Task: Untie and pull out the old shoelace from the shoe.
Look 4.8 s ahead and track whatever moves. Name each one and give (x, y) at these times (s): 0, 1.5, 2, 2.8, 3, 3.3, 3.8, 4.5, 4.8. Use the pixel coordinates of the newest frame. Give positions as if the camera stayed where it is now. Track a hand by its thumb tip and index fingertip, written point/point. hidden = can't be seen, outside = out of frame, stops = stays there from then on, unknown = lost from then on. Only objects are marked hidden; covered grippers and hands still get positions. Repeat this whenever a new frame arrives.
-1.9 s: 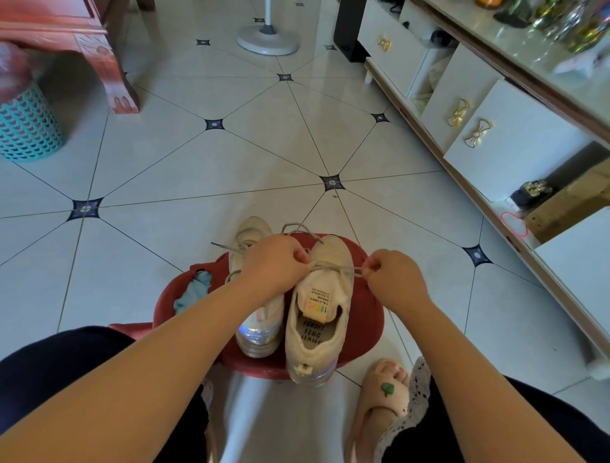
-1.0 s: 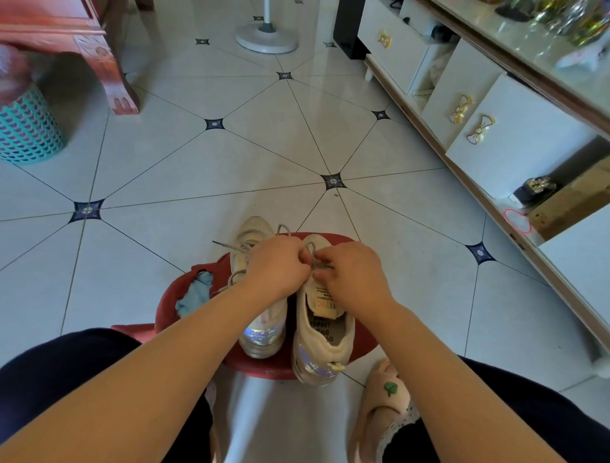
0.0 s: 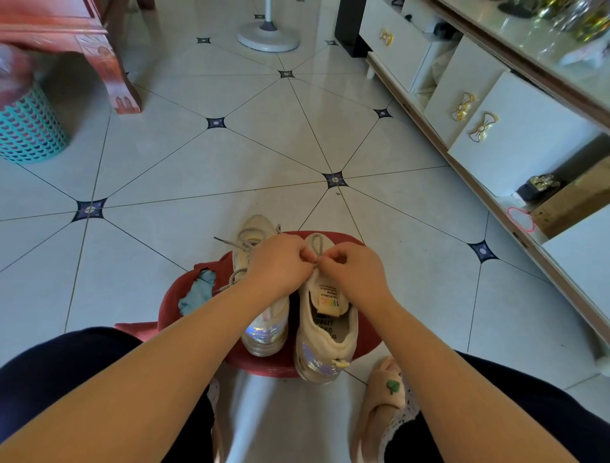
grey shoelace: (317, 250) (325, 263) (320, 264) (334, 256) (336, 255) (335, 255) (322, 255) (326, 251) (331, 243)
left hand: (310, 261)/(317, 262) (307, 263)/(316, 265) (311, 263)/(316, 263) (308, 260)/(312, 262) (311, 262)/(317, 257) (328, 246)/(331, 247) (296, 241)/(306, 242) (316, 233)/(310, 230) (320, 239)/(323, 242)
right hand: (317, 256)/(317, 263) (314, 266)/(311, 247) (319, 260)/(322, 262) (327, 265)/(336, 274) (330, 263)/(330, 271) (328, 265)/(330, 271) (342, 263)/(341, 271) (335, 262)/(335, 273) (342, 266)/(340, 275)

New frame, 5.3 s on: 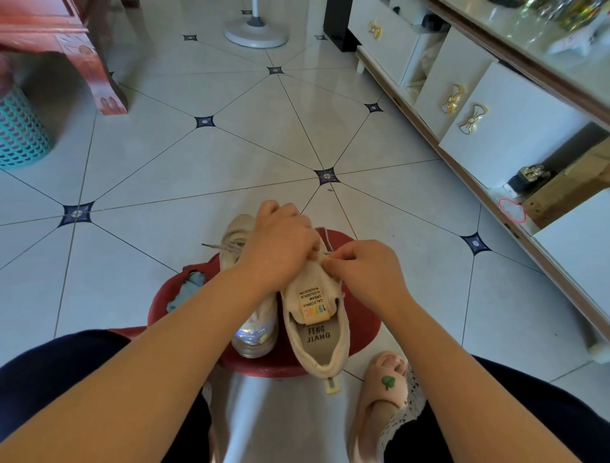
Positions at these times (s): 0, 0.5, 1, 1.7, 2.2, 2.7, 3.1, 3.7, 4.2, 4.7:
beige sneaker with iridescent heel: (314, 301) (313, 300) (322, 289) (327, 286) (320, 294) (330, 290) (322, 301) (334, 286) (328, 312) (328, 313)
grey shoelace: (322, 246) (317, 241) (297, 241) (291, 230) (325, 252) (295, 233) (323, 247) (317, 250) (308, 255) (296, 234)
left hand: (321, 244)/(319, 241) (317, 238)/(311, 227) (270, 217)/(280, 218) (246, 202)/(262, 208) (344, 250)/(327, 244) (263, 195)/(275, 203) (326, 241)/(322, 240) (309, 237)/(313, 241) (306, 225)/(308, 215) (318, 265)/(313, 273)
right hand: (323, 259)/(324, 271) (325, 258)/(327, 272) (340, 260)/(340, 266) (345, 257)/(344, 265) (334, 261)/(333, 269) (350, 260)/(348, 270) (332, 258)/(334, 274) (359, 252)/(365, 266) (351, 284)/(351, 292) (315, 256)/(315, 247)

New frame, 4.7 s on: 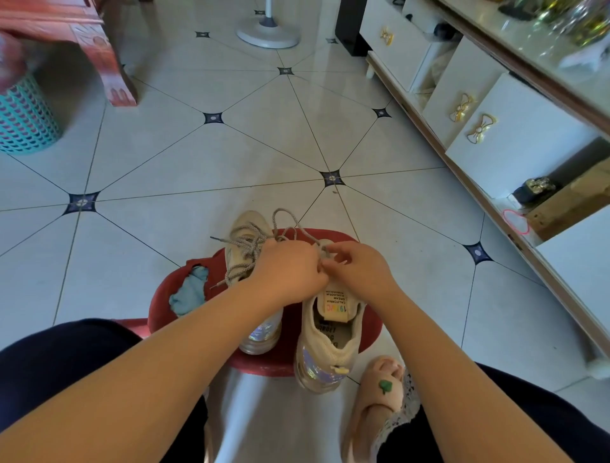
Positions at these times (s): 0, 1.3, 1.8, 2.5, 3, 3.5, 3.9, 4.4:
grey shoelace: (303, 232) (340, 244) (320, 247) (343, 242) (321, 253) (322, 256) (382, 220) (319, 255)
left hand: (323, 264)/(317, 272) (320, 261)/(316, 262) (306, 266)/(315, 265) (308, 266)/(313, 263) (311, 265)/(314, 265) (306, 266)/(315, 268) (311, 263)/(315, 261) (302, 265)/(302, 270)
right hand: (320, 255)/(320, 246) (360, 232)/(359, 239) (316, 258)/(318, 268) (337, 242)/(335, 251) (317, 258)/(322, 268) (315, 261)/(319, 270) (399, 207)/(389, 207) (315, 259)/(325, 268)

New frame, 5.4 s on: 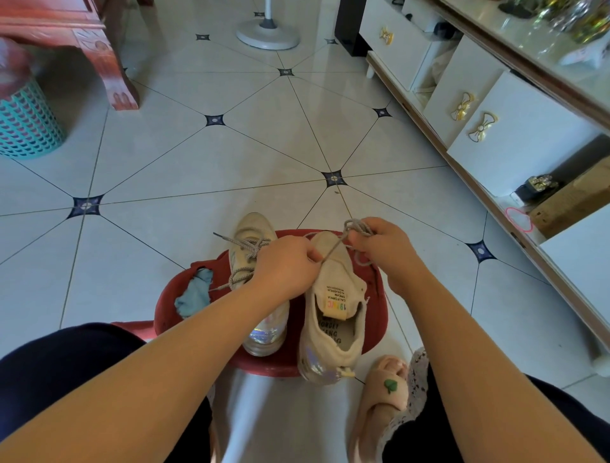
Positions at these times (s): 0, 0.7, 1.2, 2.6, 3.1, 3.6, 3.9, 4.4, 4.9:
beige sneaker with iridescent heel: (259, 284) (259, 284) (259, 284) (259, 288) (260, 304) (256, 307) (256, 302) (255, 300) (251, 302)
grey shoelace: (354, 231) (378, 228) (359, 214) (347, 266) stops
grey shoelace: (246, 251) (246, 251) (246, 251) (246, 251) (246, 251) (246, 271) (242, 260) (240, 257) (222, 229)
left hand: (320, 257)/(323, 258) (303, 260)/(307, 267) (322, 252)/(326, 249) (249, 282)/(251, 252) (247, 294)/(253, 257) (235, 273)/(239, 255) (238, 231)/(240, 238) (237, 224)/(228, 193) (196, 172)/(195, 148)
right hand: (350, 233)/(348, 237) (376, 231)/(378, 229) (349, 210)/(353, 226) (327, 311)/(301, 286) (336, 324)/(310, 313) (291, 271)/(280, 263) (256, 278)/(253, 245) (259, 258)/(256, 246) (249, 269)/(248, 261)

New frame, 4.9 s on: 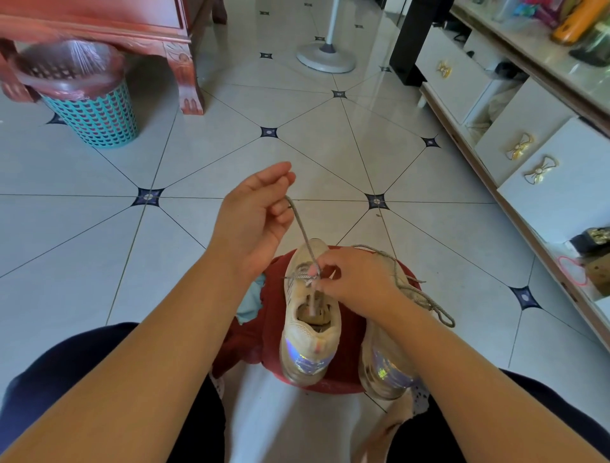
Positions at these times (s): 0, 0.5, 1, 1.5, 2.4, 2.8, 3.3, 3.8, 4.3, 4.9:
beige sneaker with iridescent heel: (311, 312) (312, 312) (312, 312) (312, 312) (305, 310) (322, 303) (324, 302) (324, 302) (323, 302) (305, 314)
grey shoelace: (306, 241) (323, 251) (326, 261) (329, 268) (316, 262) (321, 249) (348, 231) (337, 267) (327, 268) (322, 278)
left hand: (287, 186)/(292, 165) (310, 266)/(316, 253) (311, 254)/(307, 251) (314, 228)/(314, 231) (315, 245)/(295, 246) (302, 256)/(295, 243) (271, 241)/(265, 226) (272, 245)/(302, 219) (316, 281)/(322, 259) (320, 281)/(314, 275)
right hand: (310, 280)/(309, 272) (330, 251)/(327, 247) (335, 251)/(353, 253) (342, 233)/(346, 235) (321, 253)/(327, 254) (339, 233)/(338, 237) (412, 175)/(413, 160) (362, 256)/(362, 251) (336, 280)/(350, 286) (330, 284)/(335, 294)

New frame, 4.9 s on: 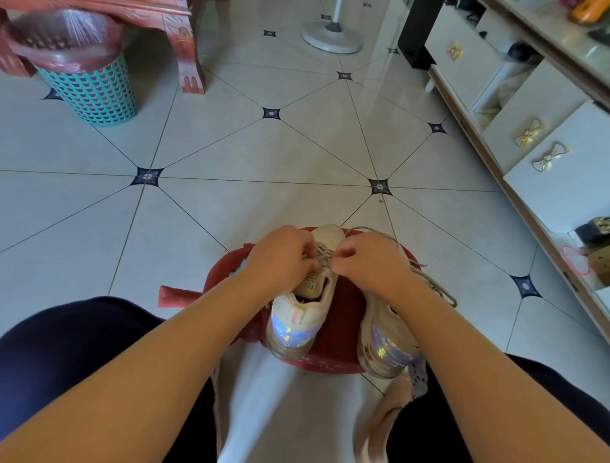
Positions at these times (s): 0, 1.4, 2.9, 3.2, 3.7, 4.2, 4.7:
grey shoelace: (323, 256) (322, 259) (307, 249) (314, 251) (310, 249) (311, 247) (306, 244)
left hand: (321, 260)/(315, 254) (329, 256)/(325, 243) (292, 218)/(296, 224) (303, 240)/(299, 228) (299, 232)/(302, 237) (305, 242)/(308, 250) (305, 242)/(292, 224)
right hand: (330, 263)/(335, 273) (332, 257)/(331, 262) (338, 258)/(337, 267) (332, 260)/(333, 269) (326, 254)/(325, 267) (313, 250)/(316, 257) (328, 248)/(327, 249)

